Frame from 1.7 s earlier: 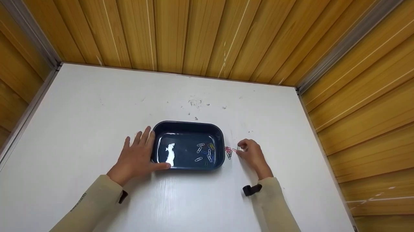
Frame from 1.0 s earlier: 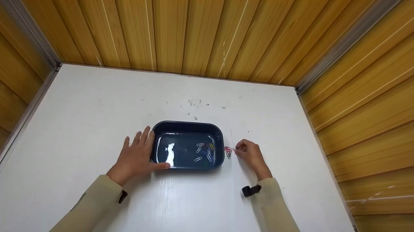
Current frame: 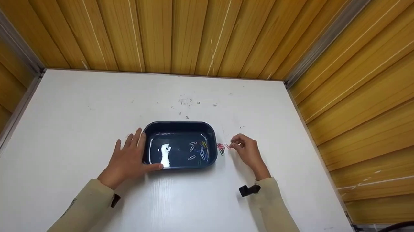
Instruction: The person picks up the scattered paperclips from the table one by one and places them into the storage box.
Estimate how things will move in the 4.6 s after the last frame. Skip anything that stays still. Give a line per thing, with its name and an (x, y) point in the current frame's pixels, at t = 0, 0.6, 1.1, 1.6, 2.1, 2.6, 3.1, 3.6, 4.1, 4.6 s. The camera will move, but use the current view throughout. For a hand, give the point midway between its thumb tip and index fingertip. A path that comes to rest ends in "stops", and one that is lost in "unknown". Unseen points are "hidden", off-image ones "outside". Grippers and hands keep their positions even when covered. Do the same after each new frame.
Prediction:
dark green paperclip: (232, 144) (227, 142) (222, 140) (213, 137) (210, 137) hidden hidden hidden hidden hidden
right hand: (235, 145) (230, 144) (225, 143) (217, 140) (215, 139) (214, 139) (224, 142) (227, 146) (226, 151) (224, 153)

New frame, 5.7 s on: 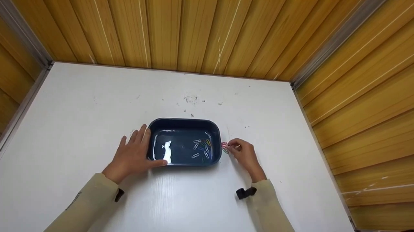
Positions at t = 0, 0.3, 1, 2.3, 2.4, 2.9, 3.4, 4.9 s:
green paperclip: (228, 146) (230, 144) (229, 144) (224, 141) (223, 141) (219, 139) (208, 141) hidden
right hand: (232, 148) (233, 147) (232, 147) (228, 143) (227, 143) (223, 142) (222, 141) (232, 144)

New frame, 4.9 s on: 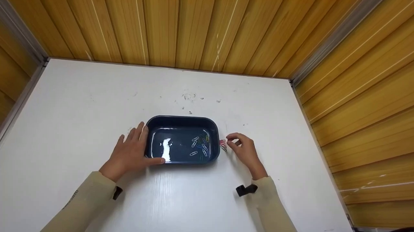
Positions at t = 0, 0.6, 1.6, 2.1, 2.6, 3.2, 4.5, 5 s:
red paperclip: hidden (229, 143) (230, 142) (232, 141) (230, 141) (226, 138) (179, 144) (179, 144)
right hand: (231, 142) (234, 143) (233, 145) (235, 143) (233, 143) (227, 140) (223, 137) (227, 140)

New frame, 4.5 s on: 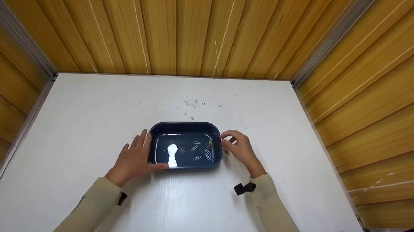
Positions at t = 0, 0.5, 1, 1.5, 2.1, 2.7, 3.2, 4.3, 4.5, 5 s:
right hand: (225, 141) (229, 143) (232, 153) (232, 155) (232, 156) (231, 155) (233, 152) (230, 148) stops

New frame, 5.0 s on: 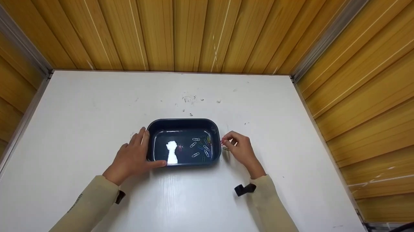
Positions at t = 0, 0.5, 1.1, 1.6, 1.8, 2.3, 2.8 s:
pink paperclip: (223, 140) (218, 137) (207, 150) stops
right hand: (226, 143) (221, 140) (218, 137) (227, 137) (229, 140) (230, 149) (231, 151)

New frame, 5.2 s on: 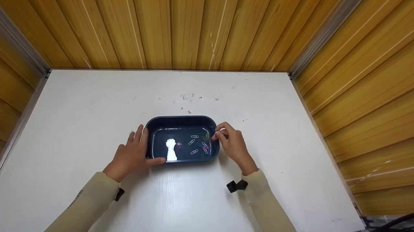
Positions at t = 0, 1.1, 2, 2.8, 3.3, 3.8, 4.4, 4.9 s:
green paperclip: (215, 133) (192, 139) (185, 148) stops
right hand: (219, 134) (196, 140) (217, 133) (227, 135) stops

